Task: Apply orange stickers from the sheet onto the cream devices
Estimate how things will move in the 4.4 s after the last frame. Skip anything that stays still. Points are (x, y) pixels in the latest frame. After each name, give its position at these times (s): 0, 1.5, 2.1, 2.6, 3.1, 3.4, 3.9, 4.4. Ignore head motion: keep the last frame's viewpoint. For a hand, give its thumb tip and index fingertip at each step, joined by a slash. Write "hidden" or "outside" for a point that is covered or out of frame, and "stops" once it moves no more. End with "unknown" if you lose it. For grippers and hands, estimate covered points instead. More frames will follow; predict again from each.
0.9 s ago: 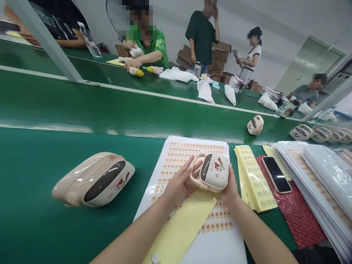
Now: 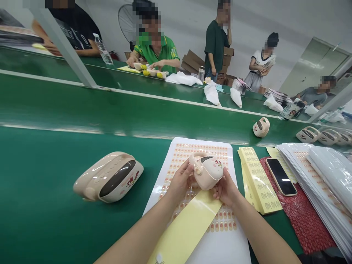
left hand: (195, 163)/(200, 157) (192, 161)/(197, 160) (207, 179)/(193, 160) (203, 172)/(195, 163) (199, 167)/(196, 163) (209, 177)/(196, 158) (200, 175)/(198, 162) (197, 171)/(197, 164)
right hand: (222, 164)/(205, 174) (213, 180)/(216, 167) (209, 185)/(221, 162) (213, 181)/(219, 163) (219, 175)/(214, 168) (208, 187)/(214, 166) (210, 190)/(214, 167) (208, 195)/(218, 162)

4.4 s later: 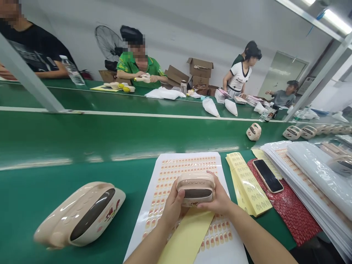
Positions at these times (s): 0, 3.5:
cream device with handle and cartoon print: (195, 189) (207, 133)
cream device with handle and cartoon print: (81, 216) (94, 211)
left hand: (184, 186)/(185, 178) (59, 225)/(68, 218)
right hand: (198, 209)/(206, 172) (193, 184)/(188, 182)

